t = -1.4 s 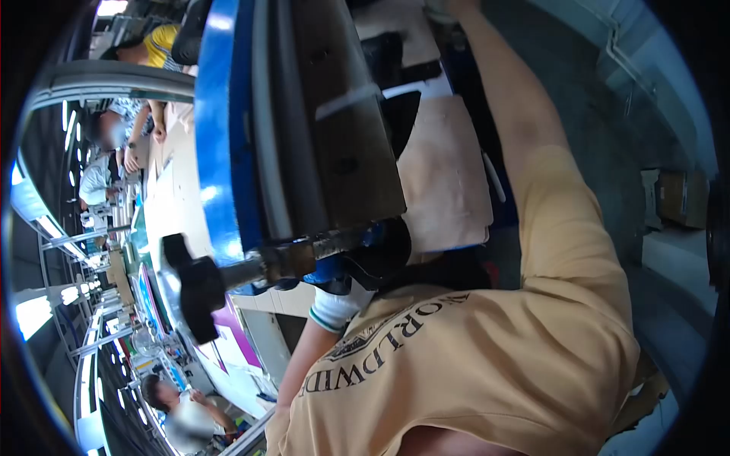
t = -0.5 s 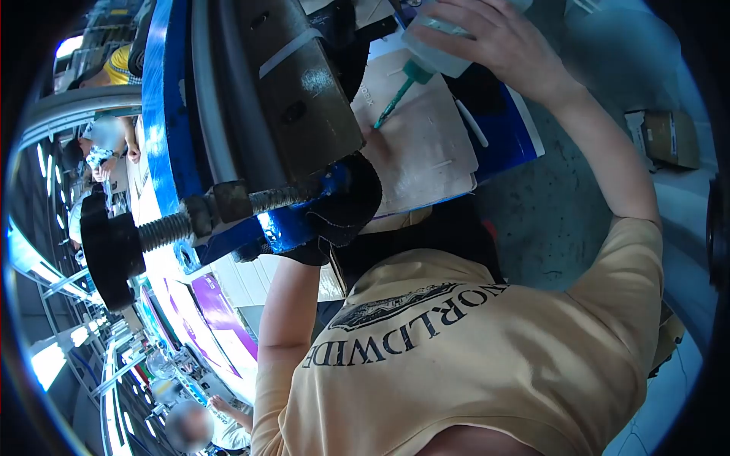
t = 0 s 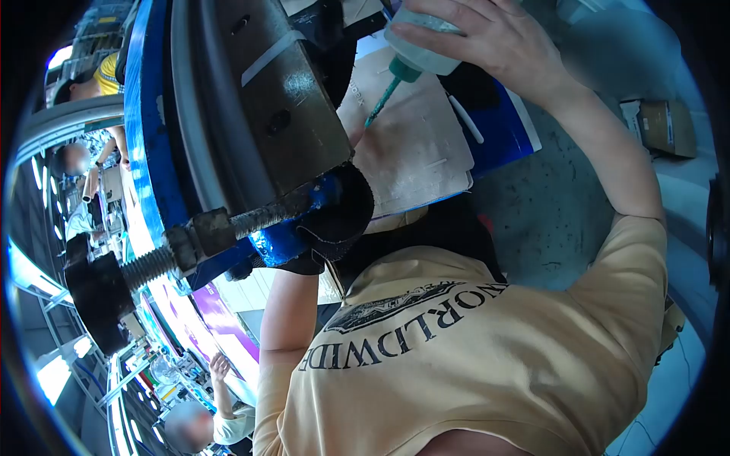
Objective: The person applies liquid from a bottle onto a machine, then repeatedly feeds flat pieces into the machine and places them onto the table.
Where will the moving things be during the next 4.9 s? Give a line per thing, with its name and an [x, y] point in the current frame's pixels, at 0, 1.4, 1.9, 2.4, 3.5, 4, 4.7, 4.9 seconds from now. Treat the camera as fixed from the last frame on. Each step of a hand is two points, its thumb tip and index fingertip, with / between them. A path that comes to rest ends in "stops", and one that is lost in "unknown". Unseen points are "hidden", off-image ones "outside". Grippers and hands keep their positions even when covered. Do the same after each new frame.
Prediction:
left hand: [345, 151]/[362, 129] [338, 168]/[338, 136] [365, 131]/[346, 102] [335, 191]/[350, 171] [420, 189]/[417, 169] [452, 218]/[464, 198] [378, 217]/[388, 205] [351, 171]/[364, 162]
right hand: [460, 39]/[413, 27] outside outside [569, 109]/[595, 94] unknown

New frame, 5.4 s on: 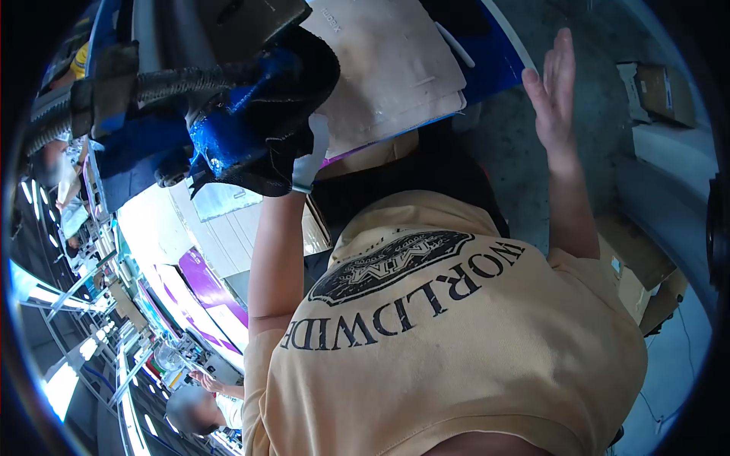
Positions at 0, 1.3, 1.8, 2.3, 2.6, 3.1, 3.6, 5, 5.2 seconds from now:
flat grey-beige embossed sheet: [226, 201] [226, 201] [226, 201] [226, 201] [178, 206] [144, 248] [94, 401] [102, 63] [104, 86]
left hand: [308, 114]/[324, 89] [313, 112]/[311, 79] [279, 208]/[273, 199] [270, 210]/[244, 192] [267, 196]/[212, 174] [179, 253]/[160, 239] [110, 360]/[102, 369] [114, 105]/[125, 91] [111, 138]/[118, 122]
right hand: [531, 71]/[565, 34] [505, 79]/[545, 30] [500, 74]/[537, 25] [450, 87]/[467, 29] [412, 101]/[413, 53] [437, 122]/[428, 65] unknown

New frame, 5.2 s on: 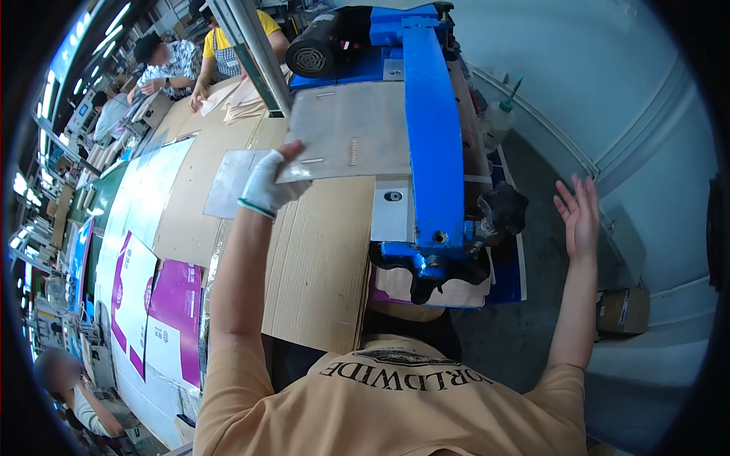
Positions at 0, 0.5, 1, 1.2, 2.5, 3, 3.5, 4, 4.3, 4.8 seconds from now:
flat grey-beige embossed sheet: [359, 130] [464, 54] [504, 149] [467, 146] [117, 341] stops
flat grey-beige embossed sheet: [234, 182] [234, 182] [234, 182] [234, 182] [234, 182] [245, 188] [181, 218] [448, 128] [529, 136] [442, 143]
left hand: [292, 145]/[300, 142] [369, 40]/[392, 48] [333, 146]/[336, 154] [352, 145]/[360, 163] [165, 246]/[151, 226] [219, 205]/[228, 185] [129, 197]/[135, 193] [176, 120]/[136, 97] [306, 176]/[308, 171] [348, 138]/[361, 152]
right hand: [588, 183]/[589, 176] [571, 90]/[543, 85] [570, 175]/[552, 172] [569, 196]/[529, 188] [569, 246]/[571, 233] [576, 259]/[582, 247] [447, 153]/outside [601, 94]/[571, 74] [596, 168]/[591, 160] [586, 186]/[570, 183]

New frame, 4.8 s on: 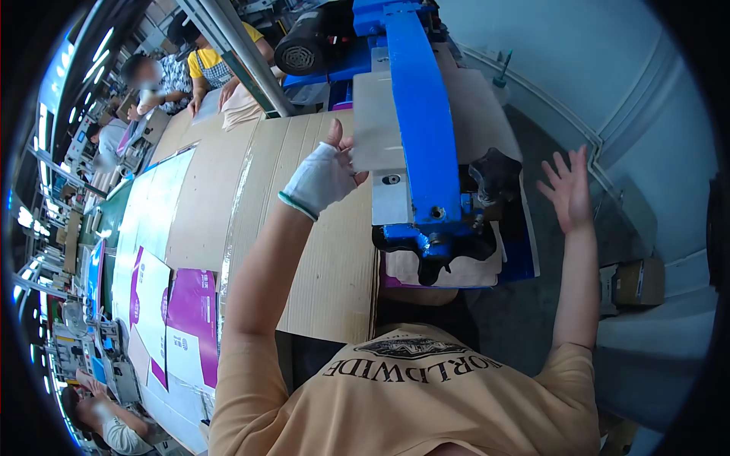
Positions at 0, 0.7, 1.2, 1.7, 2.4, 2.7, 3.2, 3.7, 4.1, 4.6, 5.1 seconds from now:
flat grey-beige embossed sheet: [433, 121] [303, 65] [541, 81] [457, 117] [281, 132] [188, 217] [165, 254] [144, 226] [139, 204] [139, 204] hidden
left hand: [341, 128]/[356, 141] [218, 119]/[234, 109] [271, 84]/[295, 88] [336, 124]/[344, 143] [221, 147]/[228, 142] [183, 242]/[179, 233] [171, 288]/[171, 289] [152, 259]/[141, 250] [185, 231]/[172, 209] [222, 237]/[223, 209] [253, 195]/[240, 175]
right hand: [586, 150]/[571, 151] [560, 50]/[524, 41] [605, 118]/[594, 110] [547, 127]/[544, 128] [591, 172]/[592, 163] [583, 183]/[588, 173] [578, 241]/[602, 229] [587, 290]/[605, 278] [591, 311]/[612, 301] [572, 282]/[593, 263] [577, 266]/[599, 249]

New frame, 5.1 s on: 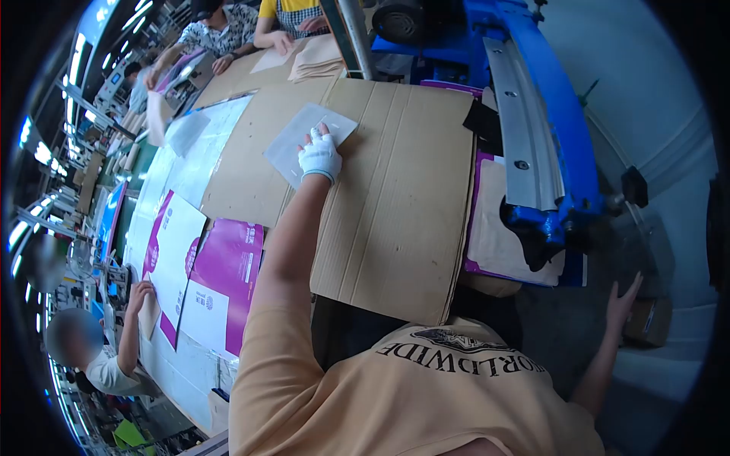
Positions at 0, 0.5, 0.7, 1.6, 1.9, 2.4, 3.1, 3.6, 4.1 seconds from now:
flat grey-beige embossed sheet: [309, 142] [322, 63] [465, 73] [587, 136] [522, 116] [421, 75] [601, 142] [513, 118] [375, 128]
left hand: [331, 150]/[320, 126] [266, 128]/[291, 84] [386, 97]/[430, 71] [471, 114]/[471, 126] [468, 97]/[477, 112] [363, 85]/[374, 84] [465, 93]/[457, 102] [474, 107]/[478, 117] [298, 144]/[308, 137]
right hand: [620, 283]/[641, 272] [683, 157]/[695, 128] [682, 103]/[644, 66] [639, 153]/[622, 149] [647, 164]/[636, 162] [674, 142]/[666, 124] [647, 166]/[643, 159] [653, 215]/[651, 208] [651, 229]/[645, 218]

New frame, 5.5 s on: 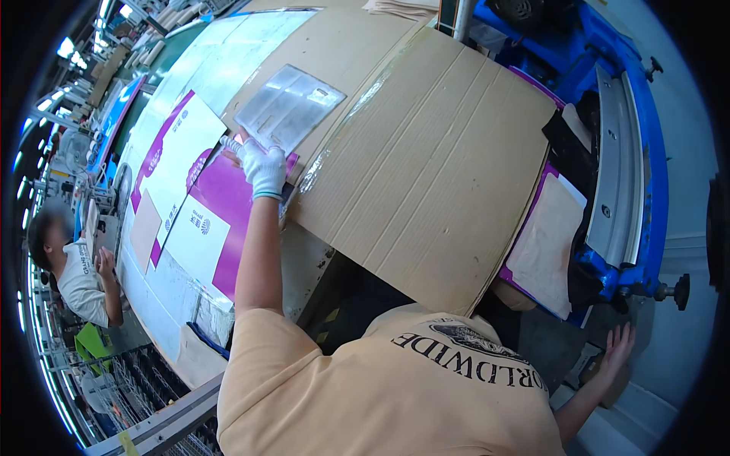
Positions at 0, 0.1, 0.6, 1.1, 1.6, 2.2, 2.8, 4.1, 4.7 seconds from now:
shiny silver plate: [290, 109] [290, 109] [292, 111] [314, 87] [386, 40] [386, 40] [386, 40] hidden hidden
flat grey-beige embossed sheet: hidden hidden hidden hidden [411, 139] [410, 132] [406, 102] [539, 108] [659, 205]
left hand: [269, 142]/[238, 129] [262, 154]/[234, 131] [246, 141]/[261, 110] [276, 113]/[294, 93] [338, 55]/[314, 30] [407, 183]/[444, 166] [412, 127]/[374, 99] [543, 75]/[547, 45] [561, 127]/[553, 127]
right hand: [630, 327]/[633, 326] [629, 325]/[633, 325] [622, 324]/[630, 326] [618, 333]/[629, 335] [614, 357]/[621, 364] [617, 333]/[628, 335] [613, 335]/[620, 331] unknown

